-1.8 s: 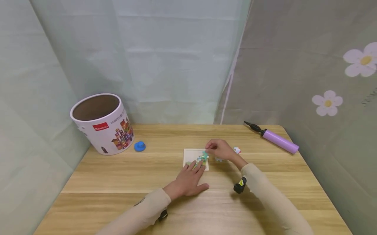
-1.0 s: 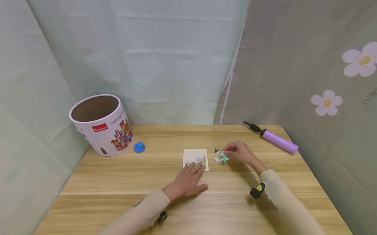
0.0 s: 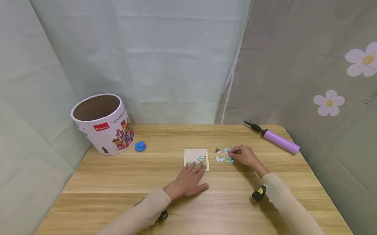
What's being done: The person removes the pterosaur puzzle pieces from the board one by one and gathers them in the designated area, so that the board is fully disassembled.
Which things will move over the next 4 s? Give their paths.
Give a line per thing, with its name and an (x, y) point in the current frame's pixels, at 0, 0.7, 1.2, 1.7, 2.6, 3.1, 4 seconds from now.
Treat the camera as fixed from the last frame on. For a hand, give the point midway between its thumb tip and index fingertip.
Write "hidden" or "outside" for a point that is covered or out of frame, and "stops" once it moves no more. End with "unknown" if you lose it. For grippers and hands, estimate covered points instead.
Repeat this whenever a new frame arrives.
right hand: (223, 155) (219, 152) (207, 153) (196, 156) (194, 159) (194, 158) (200, 154)

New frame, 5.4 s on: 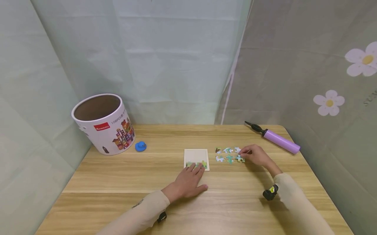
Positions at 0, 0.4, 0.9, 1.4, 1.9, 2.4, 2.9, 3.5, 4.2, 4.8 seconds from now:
green corner jigsaw piece with dark spot: (188, 164) (188, 164) (188, 164) (188, 164) (188, 164) (188, 164) (189, 166) (190, 166) (199, 160) (217, 163)
right hand: (234, 156) (234, 157) (232, 154) (218, 152) (201, 154) (187, 159) (182, 163) (183, 162) (195, 155) (211, 159)

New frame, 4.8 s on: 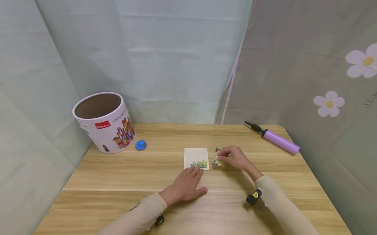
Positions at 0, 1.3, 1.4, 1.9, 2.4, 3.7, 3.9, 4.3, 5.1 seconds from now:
green edge jigsaw piece: (196, 164) (196, 164) (196, 164) (196, 164) (196, 164) (195, 164) (196, 163) (202, 160) (223, 161)
right hand: (211, 158) (214, 164) (214, 163) (207, 160) (194, 161) (188, 163) (189, 161) (195, 157) (216, 159)

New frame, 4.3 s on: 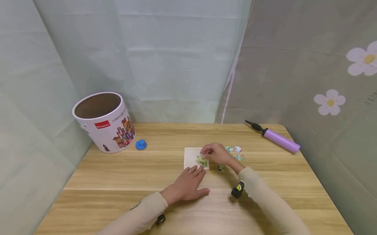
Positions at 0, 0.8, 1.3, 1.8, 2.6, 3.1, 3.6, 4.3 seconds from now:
green edge jigsaw piece: (201, 159) (223, 161) (230, 167) (232, 168) stops
right hand: (195, 156) (216, 158) (224, 164) (225, 166) (216, 163) (206, 161) (198, 160) (196, 162)

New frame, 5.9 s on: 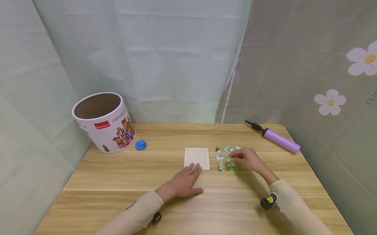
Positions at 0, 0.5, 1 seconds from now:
yellow-green corner jigsaw piece: (232, 164) (242, 166) (246, 168)
right hand: (224, 159) (236, 160) (239, 164)

